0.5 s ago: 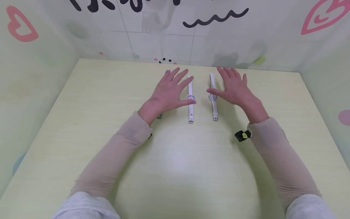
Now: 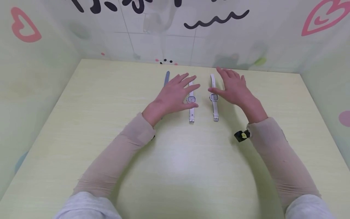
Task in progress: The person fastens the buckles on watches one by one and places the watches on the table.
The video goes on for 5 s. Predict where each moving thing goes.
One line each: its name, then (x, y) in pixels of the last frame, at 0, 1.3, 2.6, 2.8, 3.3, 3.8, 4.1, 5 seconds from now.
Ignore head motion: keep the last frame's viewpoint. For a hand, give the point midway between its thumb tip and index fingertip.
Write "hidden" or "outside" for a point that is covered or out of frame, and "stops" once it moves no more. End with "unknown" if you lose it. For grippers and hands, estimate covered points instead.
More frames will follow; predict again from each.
left hand: (193, 95) (203, 105) (213, 106) (211, 107) (211, 111) stops
right hand: (209, 78) (208, 80) (209, 83) (208, 84) (206, 86) (205, 91) stops

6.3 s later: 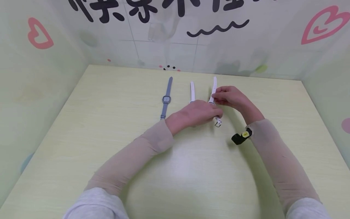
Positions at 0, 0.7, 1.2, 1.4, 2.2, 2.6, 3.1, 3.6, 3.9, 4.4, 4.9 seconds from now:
white watch with beige-backed strap: (212, 103) (211, 102) (211, 103) (210, 102) (209, 93) (208, 91) (206, 89) (206, 87) (205, 86) (205, 88) (205, 90)
left hand: (211, 117) (209, 117) (206, 119) (203, 117) (204, 116) (202, 110) (201, 101) (199, 96) (196, 94) (190, 88) (184, 85)
right hand: (208, 95) (206, 92) (207, 90) (208, 87) (212, 79) (212, 77) stops

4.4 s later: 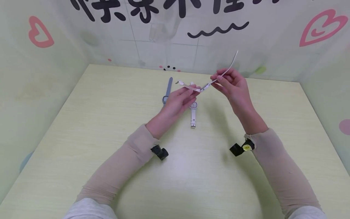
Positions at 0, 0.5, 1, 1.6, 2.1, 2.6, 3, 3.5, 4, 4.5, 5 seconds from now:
white watch with beige-backed strap: (205, 88) (205, 90) (202, 90) (201, 92) (200, 95) (200, 97) (201, 98) stops
left hand: (190, 88) (185, 84) (177, 79) (176, 76) (174, 76) (175, 78) (175, 79) stops
right hand: (211, 74) (212, 76) (213, 77) (213, 79) (209, 82) (208, 85) (207, 87) (207, 88) stops

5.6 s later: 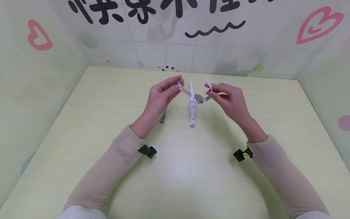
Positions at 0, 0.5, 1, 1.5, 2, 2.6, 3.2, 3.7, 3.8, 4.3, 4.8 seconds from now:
left hand: (175, 81) (175, 82) (176, 83) (177, 84) (178, 84) (178, 86) (180, 88) (181, 88) stops
right hand: (203, 90) (202, 92) (202, 93) (201, 94) (201, 94) (200, 96) (199, 96) stops

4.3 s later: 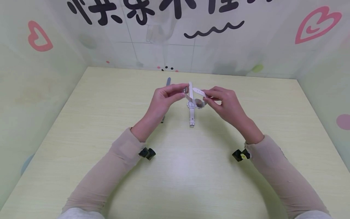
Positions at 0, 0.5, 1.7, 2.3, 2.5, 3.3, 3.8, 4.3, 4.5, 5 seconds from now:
white watch with beige-backed strap: (199, 103) (199, 104) (199, 105) (199, 107) (199, 107) (196, 109) (194, 108) stops
left hand: (182, 90) (182, 91) (184, 94) (184, 96) (185, 96) (185, 97) (185, 97) (186, 96) (187, 96) (190, 95)
right hand: (198, 97) (197, 98) (196, 100) (195, 100) (195, 101) (193, 103) (194, 99) (191, 96) stops

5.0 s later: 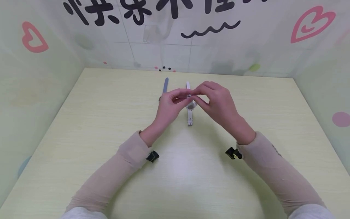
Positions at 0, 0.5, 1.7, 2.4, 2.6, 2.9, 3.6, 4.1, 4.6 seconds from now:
left hand: (188, 95) (189, 95) (188, 98) (185, 101) (185, 102) stops
right hand: (187, 96) (189, 96) (195, 94) (194, 91) (193, 95) (192, 96) (194, 95) stops

